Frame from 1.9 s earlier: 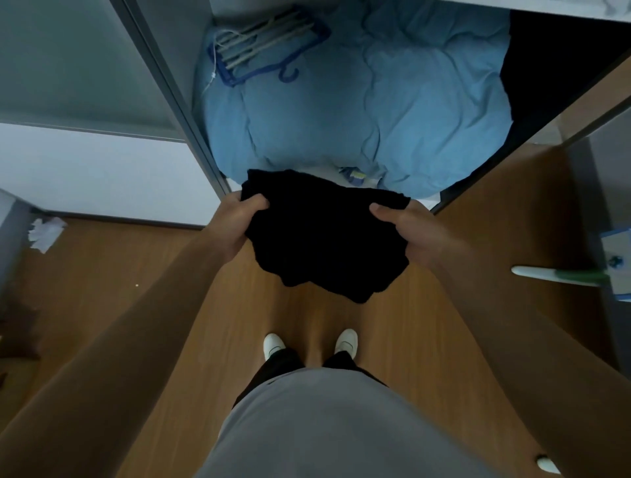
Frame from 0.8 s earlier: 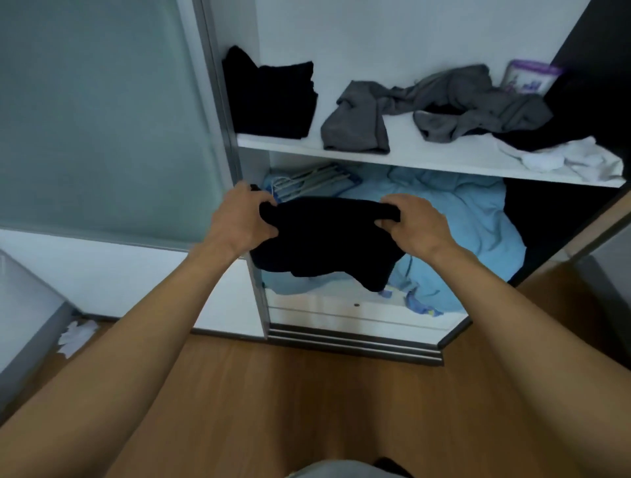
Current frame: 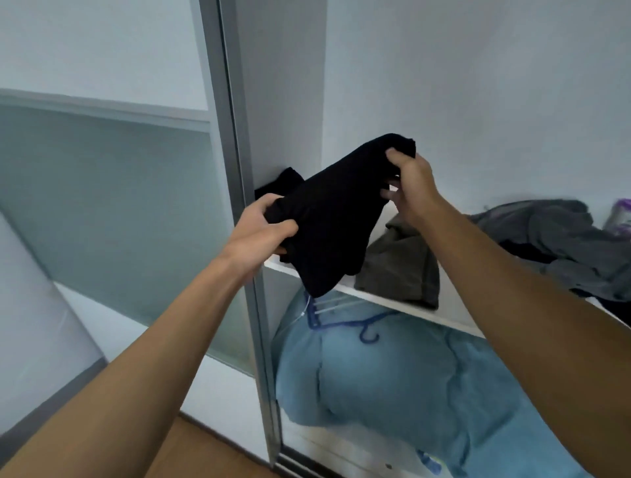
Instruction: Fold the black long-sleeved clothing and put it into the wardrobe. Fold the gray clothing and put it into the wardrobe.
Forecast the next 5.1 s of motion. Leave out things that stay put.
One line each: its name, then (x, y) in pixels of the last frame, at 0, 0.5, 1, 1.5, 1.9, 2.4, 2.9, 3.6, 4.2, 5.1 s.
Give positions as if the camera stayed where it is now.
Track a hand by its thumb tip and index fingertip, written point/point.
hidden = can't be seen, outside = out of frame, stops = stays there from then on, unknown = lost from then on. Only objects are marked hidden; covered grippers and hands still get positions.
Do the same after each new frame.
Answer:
black long-sleeved top: (335, 212) (326, 202) (317, 211) (307, 207) stops
gray sweatpants: (523, 237) (523, 237) (523, 237) (523, 237) (473, 193) (541, 198) outside (623, 212) (526, 243) outside
left hand: (293, 232)/(297, 213) (317, 203)/(302, 200) (313, 202)/(293, 189) (393, 222)/(390, 213) (437, 245)/(439, 232) (450, 248)/(452, 254) (556, 191)/(560, 222) (527, 245)/(555, 226) (478, 229)/(459, 213) outside
right hand: (386, 153)/(380, 149) (351, 168)/(344, 171) (307, 181)/(300, 184) (429, 201)/(425, 202) (548, 279)/(550, 275) (604, 249)/(624, 266) (557, 255)/(564, 256) (587, 216)/(559, 250) (491, 303)/(488, 305) outside

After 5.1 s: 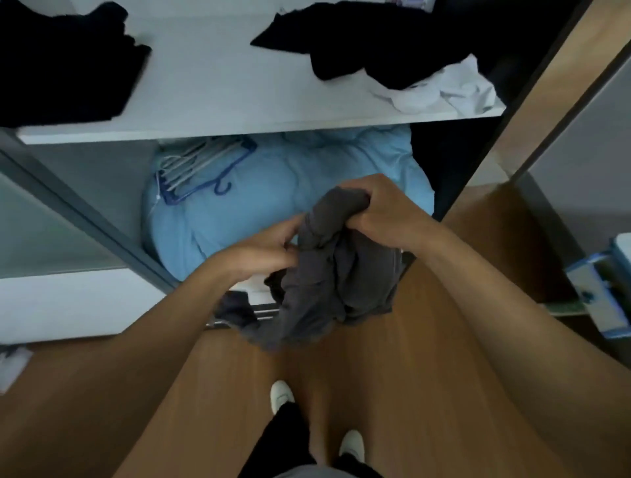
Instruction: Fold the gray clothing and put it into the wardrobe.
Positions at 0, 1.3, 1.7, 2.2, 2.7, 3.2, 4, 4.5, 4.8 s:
gray sweatpants: (330, 276) (208, 363) (180, 350) (234, 364) (263, 349) (238, 362) (246, 366) (211, 357) (219, 334)
left hand: (315, 261)/(331, 225) (237, 259)/(235, 242) (186, 228)/(180, 220) (200, 258)/(187, 251) (225, 247)/(242, 242) (216, 314)/(214, 300) (212, 261)/(225, 253) (241, 258)/(247, 242) (190, 253)/(201, 257)
right hand: (350, 221)/(334, 212) (248, 287)/(250, 268) (236, 239)/(261, 251) (234, 237)/(269, 239) (289, 277)/(287, 244) (299, 260)/(273, 250) (275, 290)/(298, 303) (231, 323)/(279, 276) (293, 289)/(298, 271)

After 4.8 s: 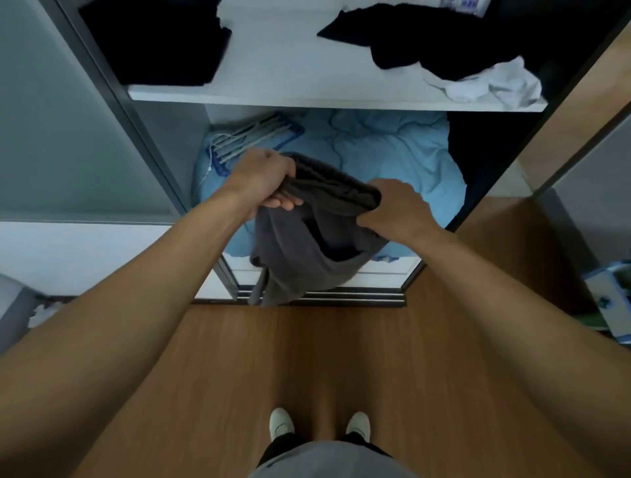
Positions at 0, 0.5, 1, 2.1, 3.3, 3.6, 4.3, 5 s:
gray sweatpants: (314, 229) (335, 234) (337, 226) (321, 251) (327, 255) (321, 272) (322, 292) (334, 294)
left hand: (287, 175)/(295, 179) (302, 191)/(288, 163) (312, 164)/(322, 156) (287, 202)/(292, 190) (290, 197)/(307, 203) (252, 197)/(285, 212) (261, 211)/(292, 231) (288, 225)/(304, 233)
right hand: (359, 220)/(363, 207) (363, 180)/(363, 153) (387, 200)/(385, 186) (349, 196)/(354, 156) (396, 191)/(364, 201) (372, 219)/(356, 226) (360, 253)/(345, 253) (384, 275)/(367, 280)

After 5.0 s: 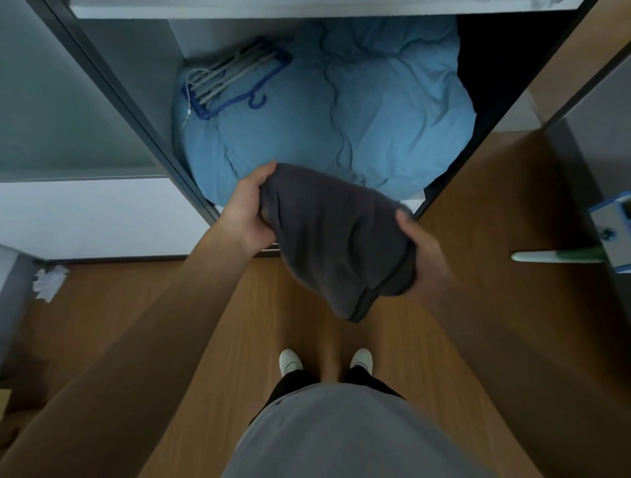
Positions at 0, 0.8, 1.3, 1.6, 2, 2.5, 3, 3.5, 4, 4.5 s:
gray sweatpants: (337, 237) (359, 246) (334, 219) (323, 211) (309, 216) (316, 229) (321, 234) (322, 243) (331, 221) (359, 195)
left hand: (281, 162)/(301, 172) (290, 197)/(320, 216) (287, 164)/(297, 171) (284, 158)/(289, 158) (269, 164)/(268, 163) (271, 169)/(263, 152) (273, 177)/(287, 178) (288, 229)/(285, 199) (276, 198)/(279, 175) (316, 130)/(324, 132)
right hand: (392, 213)/(372, 220) (406, 185)/(375, 186) (385, 198)/(377, 186) (375, 173)/(363, 172) (355, 180)/(340, 175) (367, 180)/(374, 173) (368, 196)/(367, 191) (376, 233)/(379, 224) (392, 171)/(384, 168) (404, 195)/(405, 169)

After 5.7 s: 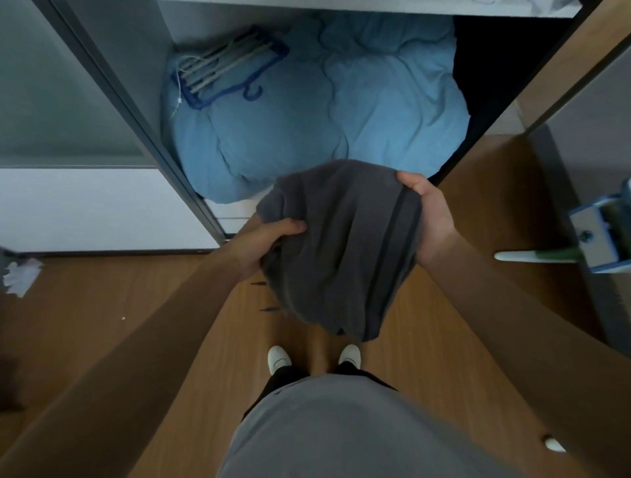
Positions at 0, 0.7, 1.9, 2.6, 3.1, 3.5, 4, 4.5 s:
gray sweatpants: (340, 244) (327, 240) (315, 262) (292, 197) (260, 82) outside outside outside
left hand: (311, 225)/(306, 208) (273, 177)/(297, 187) (267, 226)/(253, 197) (253, 205)/(241, 140) (148, 30)/outside outside outside outside
right hand: (393, 173)/(368, 183) (372, 202)/(360, 203) (345, 269)/(360, 211) (320, 172)/(319, 154) (283, 0)/outside outside outside outside

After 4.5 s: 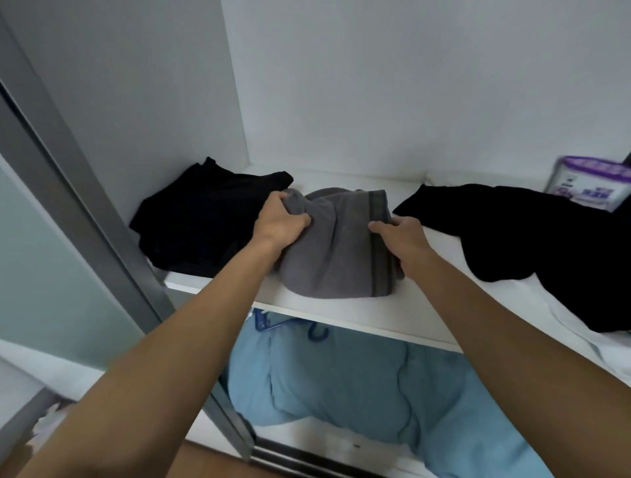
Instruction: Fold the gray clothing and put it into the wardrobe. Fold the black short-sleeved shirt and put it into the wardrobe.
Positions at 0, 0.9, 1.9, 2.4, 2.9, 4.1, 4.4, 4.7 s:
gray sweatpants: (335, 242) (339, 257) (324, 243) stops
black short-sleeved shirt: (532, 241) (532, 241) (527, 241) (542, 245) (541, 249) (489, 286) (486, 349) (484, 423)
left hand: (310, 218)/(296, 200) (337, 225)/(327, 213) (501, 250)/(480, 233) (540, 238)/(544, 246) (556, 274)/(570, 278) (486, 306)/(476, 323) (493, 347)/(495, 353) (462, 408)/(488, 414)
right hand: (368, 222)/(370, 228) (361, 217)/(387, 197) (593, 287)/(624, 278) (596, 290)/(604, 279) outside (512, 312)/(505, 290) (496, 458)/(524, 467) outside

